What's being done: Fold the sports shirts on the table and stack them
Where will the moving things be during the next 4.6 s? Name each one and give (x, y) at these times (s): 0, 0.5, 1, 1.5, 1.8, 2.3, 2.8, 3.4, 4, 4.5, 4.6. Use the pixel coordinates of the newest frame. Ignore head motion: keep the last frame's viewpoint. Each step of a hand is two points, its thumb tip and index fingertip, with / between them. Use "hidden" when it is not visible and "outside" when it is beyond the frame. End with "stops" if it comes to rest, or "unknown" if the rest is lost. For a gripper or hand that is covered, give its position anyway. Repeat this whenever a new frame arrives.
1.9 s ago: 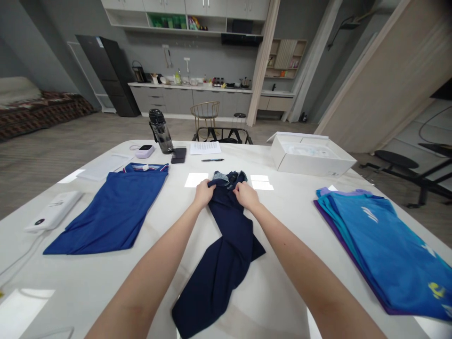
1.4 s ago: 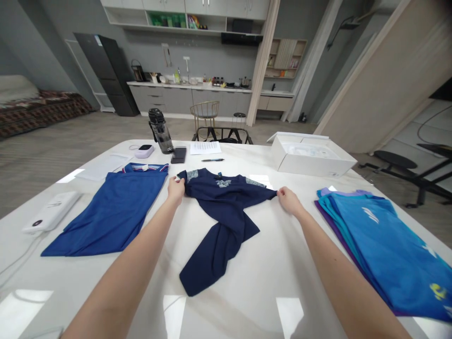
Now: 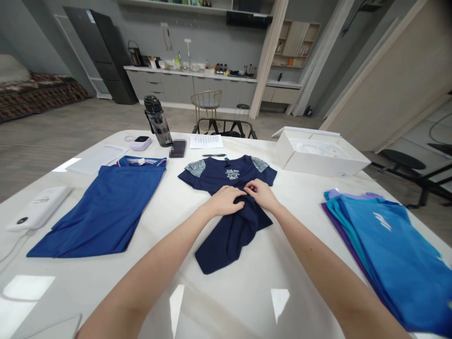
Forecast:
navy sports shirt with patterned shoulders: (232, 207) (233, 207) (232, 219) (228, 248) (225, 238) (229, 253) (230, 255) (233, 245) (232, 251) (233, 243) (233, 243)
left hand: (242, 203)/(247, 197) (240, 242)/(238, 231) (221, 237)/(226, 240) (203, 283)/(209, 257) (203, 320)/(222, 312) (188, 308)/(184, 304) (199, 328)/(192, 321) (227, 217)/(221, 202) (211, 187)/(201, 177) (218, 178)/(210, 170) (222, 177)/(215, 167)
right hand: (246, 188)/(246, 189) (254, 227)/(255, 219) (251, 229)/(256, 232) (217, 295)/(208, 289) (244, 290)/(237, 280) (277, 307)/(279, 307) (288, 336)/(294, 336) (252, 226)/(256, 209) (259, 190)/(264, 182) (267, 175)/(277, 168) (270, 174)/(277, 167)

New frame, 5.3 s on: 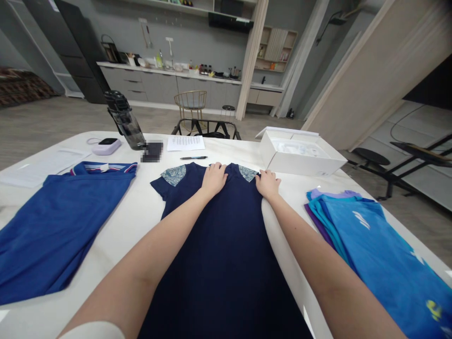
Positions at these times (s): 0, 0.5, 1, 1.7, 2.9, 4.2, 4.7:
navy sports shirt with patterned shoulders: (222, 247) (226, 245) (228, 242) (208, 248) (203, 265) (186, 290) (185, 298)
left hand: (227, 174)/(226, 165) (240, 170)/(242, 165) (240, 169)/(242, 166) (205, 170)/(202, 169) (206, 199)/(207, 188) outside outside
right hand: (256, 175)/(258, 172) (268, 177)/(270, 176) (255, 174)/(258, 174) (220, 168)/(219, 164) (213, 194)/(215, 182) outside outside

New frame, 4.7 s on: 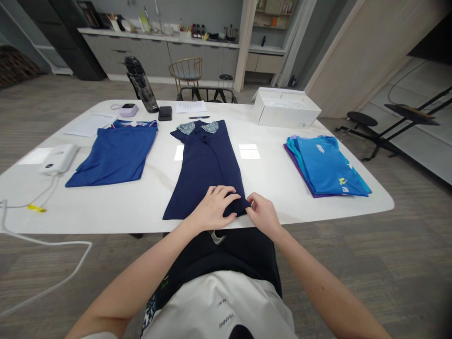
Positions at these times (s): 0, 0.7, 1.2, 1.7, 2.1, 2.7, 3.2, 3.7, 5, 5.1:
navy sports shirt with patterned shoulders: (208, 168) (206, 169) (206, 171) (210, 180) (212, 185) (212, 180) (211, 180) (212, 177) (214, 181) (215, 184)
left hand: (238, 211)/(240, 199) (215, 213)/(222, 211) (219, 207)/(220, 204) (221, 160)/(220, 160) (205, 130)/(201, 128) (203, 125)/(202, 127) (182, 129)/(176, 130) (180, 126)/(179, 126) (219, 129)/(219, 129) (223, 134)/(222, 132)
right hand: (248, 204)/(247, 204) (247, 213)/(240, 209) (241, 208)/(241, 210) (228, 158)/(229, 160) (225, 125)/(225, 121) (226, 122)/(227, 121) (195, 123)/(194, 120) (193, 125)/(190, 124) (222, 120)/(221, 121) (226, 125)/(225, 124)

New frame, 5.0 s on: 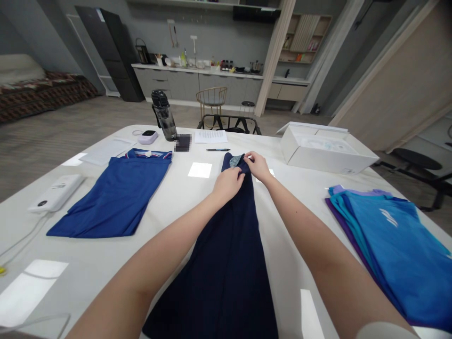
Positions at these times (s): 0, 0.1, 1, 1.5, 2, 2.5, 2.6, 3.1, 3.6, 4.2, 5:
navy sports shirt with patterned shoulders: (227, 245) (228, 249) (229, 254) (228, 263) (234, 251) (237, 241) (238, 238) (237, 233) (236, 233) (237, 242) (235, 246)
left hand: (241, 175)/(240, 174) (245, 183)/(244, 178) (207, 253)/(211, 238) (191, 302)/(189, 295) outside/(228, 335) (231, 272)/(233, 268) (231, 260)/(233, 257) (230, 253)/(231, 253) (231, 259)/(234, 255) (219, 267)/(231, 266) (192, 302)/(214, 316)
right hand: (245, 161)/(244, 161) (249, 166)/(248, 164) (226, 232)/(222, 226) (214, 249)/(209, 248) (233, 266)/(224, 263) (244, 197)/(245, 194) (246, 185)/(250, 182) (240, 163)/(243, 165) (238, 160)/(240, 157) (236, 226)/(230, 213) (276, 302)/(260, 303)

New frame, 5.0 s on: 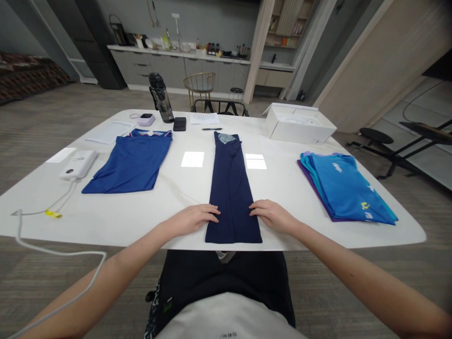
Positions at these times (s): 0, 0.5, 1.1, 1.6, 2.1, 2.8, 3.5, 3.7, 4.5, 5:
navy sports shirt with patterned shoulders: (231, 186) (232, 186) (230, 166) (230, 166) (229, 157) (228, 152) (228, 153) (228, 151) (227, 152) (229, 164)
left hand: (205, 218)/(220, 224) (212, 227)/(220, 231) (222, 159)/(220, 162) (214, 160)/(213, 160) (217, 136)/(218, 135) (214, 130)/(214, 127) (227, 143)/(224, 138) (226, 149)/(225, 143) (217, 171)/(220, 168) (209, 185)/(215, 189)
right hand: (259, 213)/(249, 217) (257, 223)/(252, 227) (244, 163)/(247, 167) (245, 164)/(247, 163) (241, 137)/(241, 138) (238, 131)/(238, 130) (231, 141)/(234, 137) (230, 147)/(231, 142) (239, 173)/(235, 169) (245, 186)/(241, 187)

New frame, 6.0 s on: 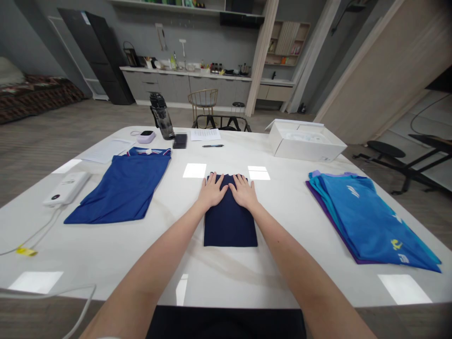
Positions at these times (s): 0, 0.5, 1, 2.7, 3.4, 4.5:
navy sports shirt with patterned shoulders: (230, 213) (230, 211) (233, 212) (379, 210) (387, 215) hidden
left hand: (227, 186)/(223, 175) (220, 188)/(208, 187) (222, 189)/(221, 185) unknown
right hand: (230, 184)/(233, 175) (240, 193)/(250, 197) (239, 197)/(241, 192) (388, 199)/(388, 201) (285, 186)/(283, 188) (152, 181)/(157, 181)

